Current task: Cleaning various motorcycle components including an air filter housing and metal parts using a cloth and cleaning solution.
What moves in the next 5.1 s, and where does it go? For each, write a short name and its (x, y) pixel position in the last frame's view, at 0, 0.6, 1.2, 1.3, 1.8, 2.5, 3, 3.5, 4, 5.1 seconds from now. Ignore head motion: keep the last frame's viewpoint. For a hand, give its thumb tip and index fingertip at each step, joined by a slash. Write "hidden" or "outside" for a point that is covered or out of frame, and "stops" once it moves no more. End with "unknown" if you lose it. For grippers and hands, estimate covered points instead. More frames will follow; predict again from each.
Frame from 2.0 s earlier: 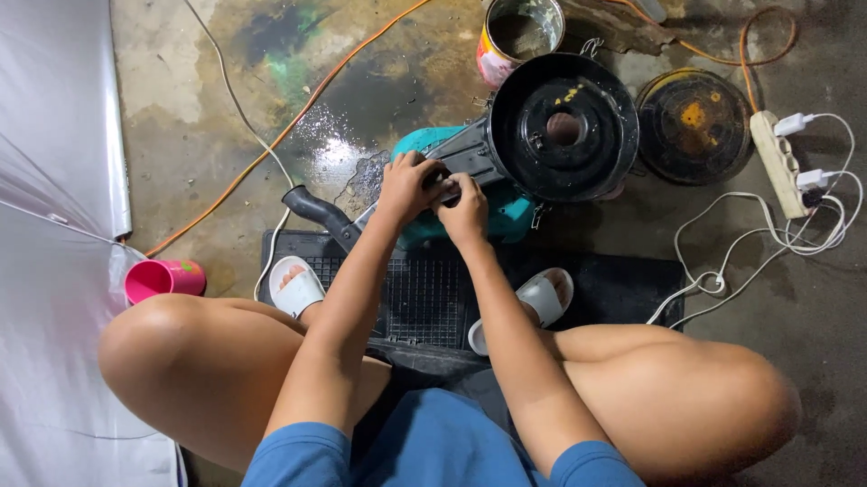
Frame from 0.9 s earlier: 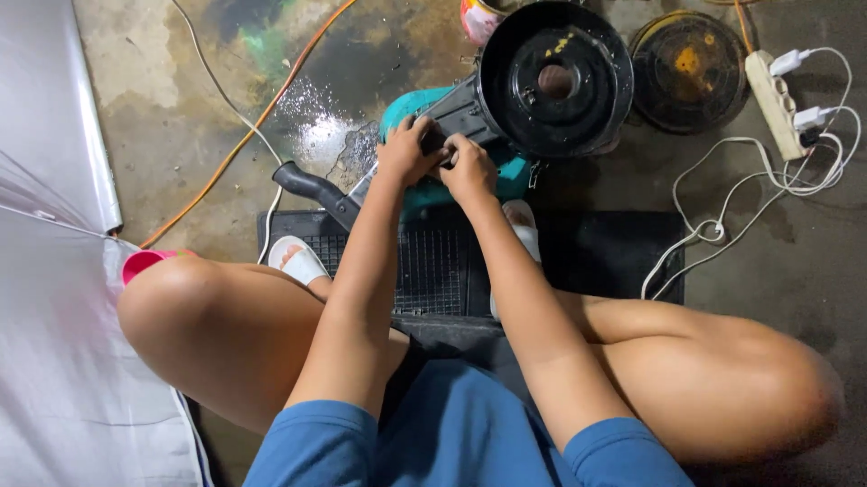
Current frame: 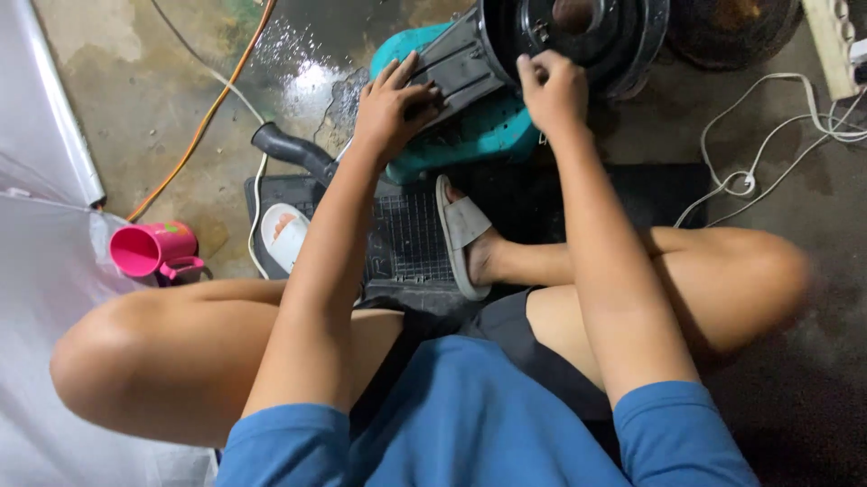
small reddish-brown sandpaper piece: (419, 107) (457, 105) (443, 98) (428, 111) (424, 112) (414, 119) (405, 116) (412, 118) (406, 114) (424, 111)
left hand: (436, 111)/(435, 92) (472, 114)/(476, 94) (453, 112)/(457, 95) (437, 123)/(442, 108) (437, 123)/(442, 105) (428, 130)/(431, 112) (416, 131)/(421, 111) (423, 128)/(426, 107) (419, 125)/(423, 105) (438, 124)/(441, 102)

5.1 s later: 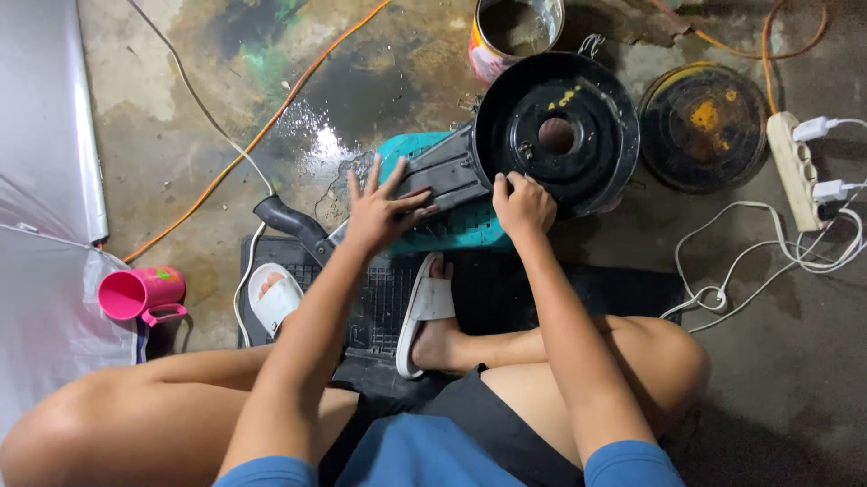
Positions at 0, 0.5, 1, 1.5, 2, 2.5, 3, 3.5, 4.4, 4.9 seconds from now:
small reddish-brown sandpaper piece: (413, 202) (410, 199) (404, 201) (400, 205) (394, 209) (412, 212) (429, 186) (435, 184) (390, 204) (381, 201)
left hand: (425, 214)/(430, 196) (420, 209)/(426, 192) (416, 212)/(422, 194) (412, 217)/(417, 198) (404, 220)/(409, 201) (419, 228)/(425, 210) (436, 199)/(442, 181) (443, 195)/(448, 178) (396, 216)/(402, 198) (396, 215)/(395, 192)

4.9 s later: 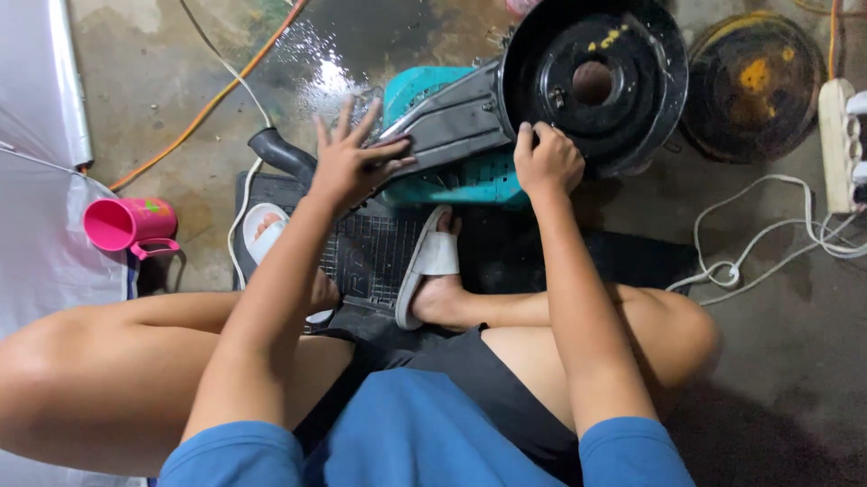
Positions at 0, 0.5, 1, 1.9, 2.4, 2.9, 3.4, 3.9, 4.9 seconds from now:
small reddish-brown sandpaper piece: (392, 150) (397, 152) (374, 160) (459, 133) (453, 134) (452, 126) (460, 127) (465, 124) (457, 128)
left hand: (407, 168)/(407, 142) (409, 167)/(414, 142) (386, 170)/(389, 145) (469, 141)/(477, 121) (464, 146)/(473, 125) (469, 143)/(468, 119) (474, 146)/(474, 119) (475, 145)/(477, 118) (465, 147)/(472, 123)

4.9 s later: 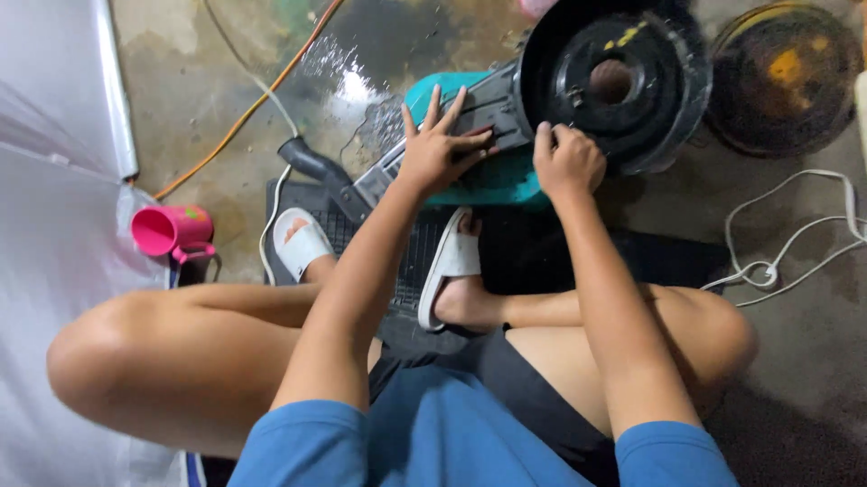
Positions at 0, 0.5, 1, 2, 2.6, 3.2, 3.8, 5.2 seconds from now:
small reddish-brown sandpaper piece: (475, 138) (470, 138) (466, 138) (474, 136) (441, 150) (404, 159) (406, 155) (442, 164)
left hand: (483, 156)/(490, 133) (480, 153)/(484, 129) (476, 154)/(479, 129) (490, 151)/(488, 129) (458, 163)/(460, 140) (423, 169)/(423, 146) (419, 168)/(423, 144) (448, 179)/(459, 165)

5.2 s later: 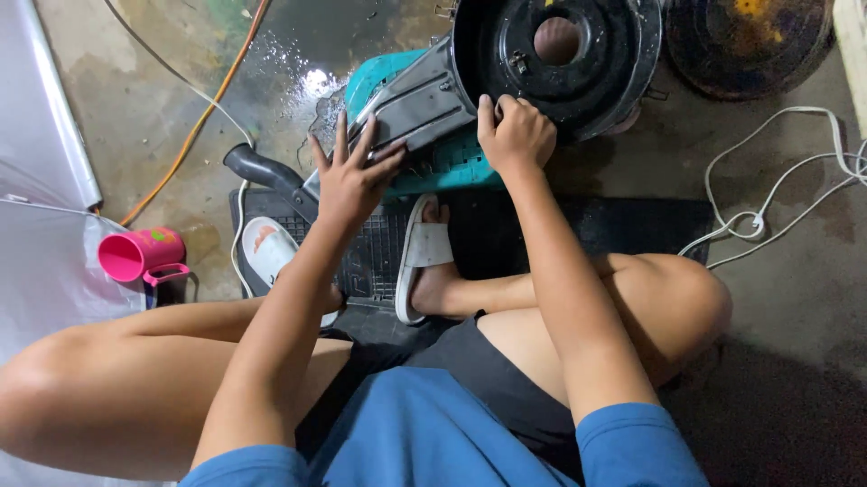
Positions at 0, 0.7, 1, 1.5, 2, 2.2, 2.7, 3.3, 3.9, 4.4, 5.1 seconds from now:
small reddish-brown sandpaper piece: (387, 154) (369, 134) (395, 132) (367, 137) (357, 138) (386, 121) (383, 128) (399, 115) (401, 112) (407, 117) (369, 140)
left hand: (396, 169)/(405, 152) (381, 150)/(379, 140) (398, 139)/(398, 140) (431, 186)/(392, 139) (406, 186)/(378, 137) (448, 167)/(412, 117) (444, 177)/(406, 125) (459, 166)/(427, 113) (456, 175)/(431, 117) (452, 182)/(437, 123) (404, 201)/(395, 148)

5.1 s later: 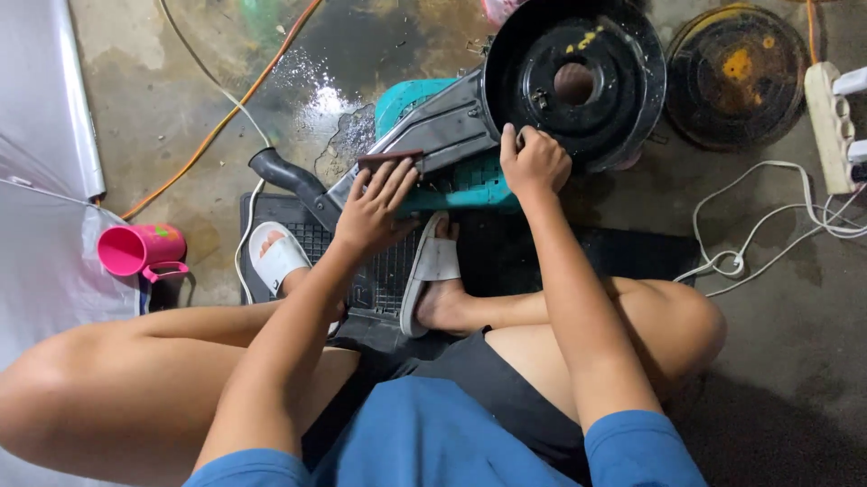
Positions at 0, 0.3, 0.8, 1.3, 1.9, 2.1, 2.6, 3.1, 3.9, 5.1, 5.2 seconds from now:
small reddish-brown sandpaper piece: (389, 160) (432, 134) (436, 132) (447, 133) (451, 127) (445, 131) (445, 132) (438, 132) (446, 131) (460, 153) (458, 152)
left hand: (416, 220)/(415, 169) (461, 202)/(459, 142) (470, 201)/(464, 141) (481, 201)/(475, 140) (482, 197)/(480, 132) (473, 201)/(473, 136) (468, 183)/(473, 132) (465, 197)/(467, 135) (486, 190)/(480, 127) (503, 209)/(491, 148) (503, 209)/(490, 149)

